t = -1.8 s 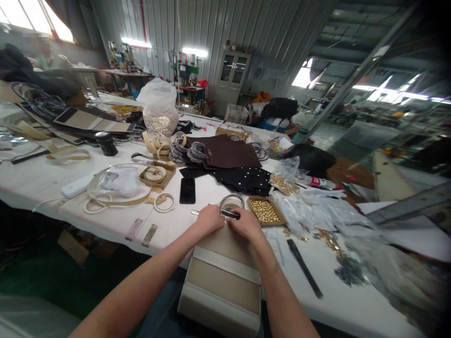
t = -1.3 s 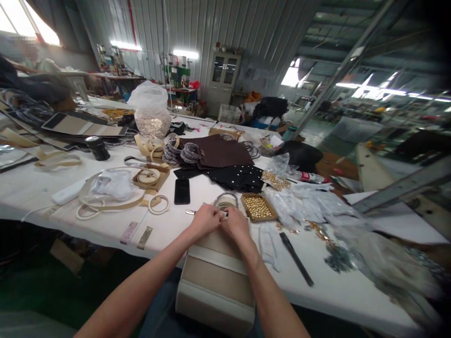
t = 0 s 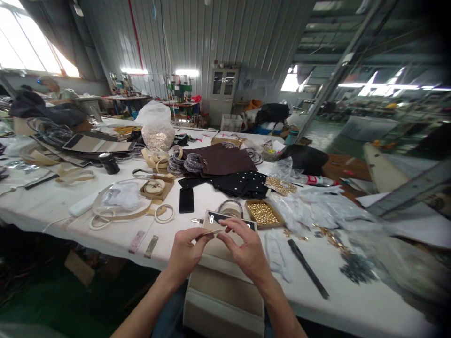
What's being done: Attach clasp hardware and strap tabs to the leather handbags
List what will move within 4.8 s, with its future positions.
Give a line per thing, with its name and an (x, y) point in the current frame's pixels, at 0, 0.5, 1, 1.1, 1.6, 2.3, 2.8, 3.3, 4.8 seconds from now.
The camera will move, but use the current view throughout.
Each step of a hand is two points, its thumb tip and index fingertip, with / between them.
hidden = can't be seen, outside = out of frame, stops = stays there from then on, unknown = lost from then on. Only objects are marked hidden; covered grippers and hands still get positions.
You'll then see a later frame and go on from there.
short strip of tan tape: (209, 234) (207, 247) (170, 246) (170, 250) (172, 245) (173, 239) (179, 226) stops
left hand: (211, 235)/(215, 238) (205, 249)/(202, 259) (168, 239)/(173, 234) (166, 236)/(169, 235) (205, 228)/(200, 212) (214, 219)/(210, 221) (213, 223)/(210, 223) (213, 219)/(207, 223) (210, 218)/(211, 219)
right hand: (222, 233)/(220, 223) (232, 235)/(227, 233) (226, 220)/(226, 224) (225, 221)/(225, 225) (216, 217)/(217, 219) (216, 214)/(216, 216) (216, 213)/(216, 216) (216, 213)/(215, 215) (229, 210)/(230, 213)

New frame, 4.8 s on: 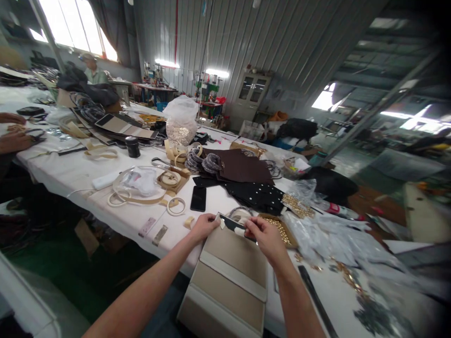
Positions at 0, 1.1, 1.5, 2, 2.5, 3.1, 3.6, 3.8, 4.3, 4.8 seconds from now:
brown leather handbag panel with beige lining: (228, 277) (231, 288) (231, 288) (230, 285) (229, 284) (227, 284) (228, 284) (228, 284) (228, 284) (230, 277)
left hand: (221, 223)/(221, 223) (242, 255)/(242, 258) (245, 255)/(244, 259) (238, 245)/(237, 240) (228, 239)/(227, 237) (223, 238)/(224, 237) (214, 233)/(215, 234) (211, 233)/(213, 233) (199, 229)/(198, 229) (220, 220)/(215, 215)
right hand: (245, 220)/(244, 223) (257, 259)/(256, 249) (253, 259)/(251, 256) (267, 239)/(272, 231) (263, 239)/(265, 232) (259, 239)/(262, 235) (260, 237)/(260, 239) stops

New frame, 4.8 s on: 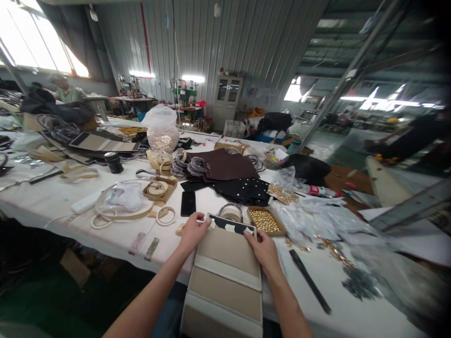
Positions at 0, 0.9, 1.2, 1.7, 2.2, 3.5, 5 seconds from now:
right hand: (247, 231)/(249, 231) (228, 227)/(224, 220) (219, 224)/(214, 216) (215, 221)/(209, 219) (214, 218)/(212, 221) (214, 219)/(213, 219) (215, 218)/(215, 214)

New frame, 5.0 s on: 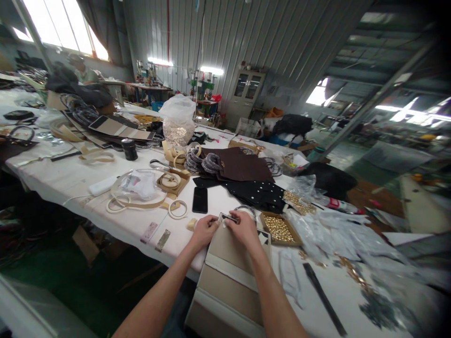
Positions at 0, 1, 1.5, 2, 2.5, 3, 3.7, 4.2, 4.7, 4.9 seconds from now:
brown leather handbag panel with beige lining: (231, 277) (242, 275) (259, 274) (293, 271) (248, 264) stops
thin roll of cream tape: (178, 208) (178, 208) (178, 208) (178, 208) (178, 208) (178, 208) (178, 208) (177, 207) (184, 227) (187, 230)
left hand: (218, 222)/(221, 222) (224, 219)/(222, 221) (220, 206)/(217, 200) (219, 239)/(249, 246) (217, 248)/(214, 240) (179, 261)/(177, 253) (158, 235)/(164, 228) (172, 216)/(176, 217) (180, 239)/(184, 241) (185, 246)/(189, 248)
right hand: (227, 218)/(228, 214) (262, 259)/(259, 259) (294, 260)/(277, 249) (242, 240)/(263, 222) (223, 229)/(224, 225) (216, 244)/(215, 238) (180, 233)/(177, 229) (204, 246)/(199, 242) (198, 236)/(195, 220) (200, 239)/(195, 226)

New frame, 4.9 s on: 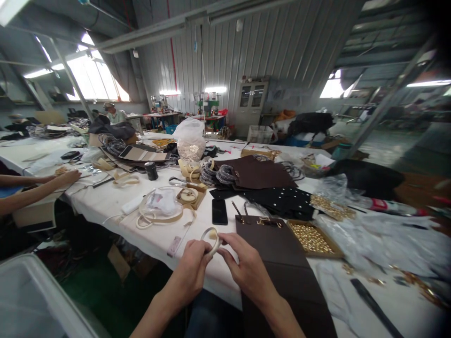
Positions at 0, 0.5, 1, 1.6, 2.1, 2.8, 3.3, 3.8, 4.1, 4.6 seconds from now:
brown leather handbag panel with beige lining: (280, 274) (280, 274) (280, 274) (280, 274) (280, 274) (280, 274) (287, 276) stops
thin roll of cream tape: (210, 241) (216, 252) (213, 259) (202, 262) (197, 241) (192, 221) (197, 225) stops
left hand: (209, 256)/(214, 258) (216, 264)/(218, 262) (212, 262)/(219, 256) (213, 259)/(217, 264) unknown
right hand: (222, 248)/(217, 236) (228, 252)/(221, 253) (223, 256)/(219, 261) (222, 261)/(218, 265) unknown

